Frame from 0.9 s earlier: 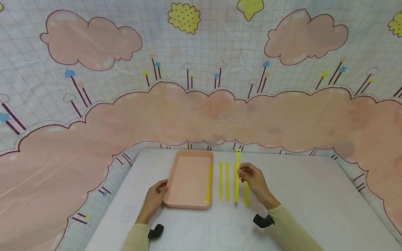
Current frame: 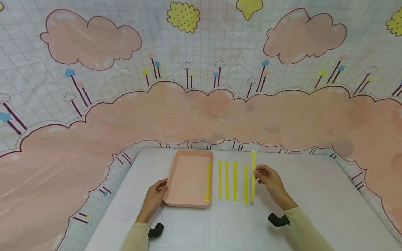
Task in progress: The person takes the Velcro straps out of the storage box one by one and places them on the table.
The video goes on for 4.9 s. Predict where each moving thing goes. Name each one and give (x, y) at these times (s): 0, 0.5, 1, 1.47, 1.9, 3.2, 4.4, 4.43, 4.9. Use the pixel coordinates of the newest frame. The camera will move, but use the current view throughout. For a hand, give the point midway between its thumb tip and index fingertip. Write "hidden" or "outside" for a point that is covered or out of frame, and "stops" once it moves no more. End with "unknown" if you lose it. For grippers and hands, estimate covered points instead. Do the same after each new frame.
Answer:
yellow Velcro strap: (254, 177) (258, 180) (258, 182) stops
right hand: (250, 171) (254, 172) (254, 175) (254, 176) (254, 177) (254, 177) (234, 176) (233, 175) (219, 175)

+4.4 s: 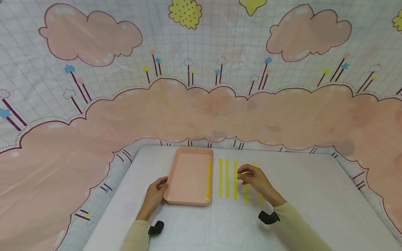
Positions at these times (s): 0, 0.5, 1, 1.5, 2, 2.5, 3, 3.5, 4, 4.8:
right hand: (234, 174) (220, 173) (210, 173) (203, 175) (199, 181) (199, 181) (198, 182) (198, 182) (196, 181) (194, 182)

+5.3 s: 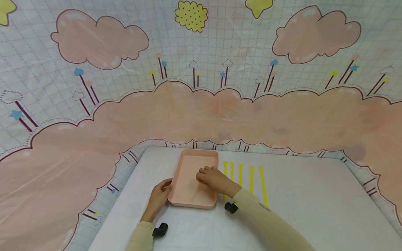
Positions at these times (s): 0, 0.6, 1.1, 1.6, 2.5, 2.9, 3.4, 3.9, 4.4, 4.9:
yellow Velcro strap: (206, 181) (203, 178) (207, 176) (212, 176) (236, 176) (249, 178) (261, 182) (273, 185) stops
right hand: (195, 182) (195, 176) (200, 170) (208, 167) (231, 166) (245, 168) (257, 173) (268, 175) stops

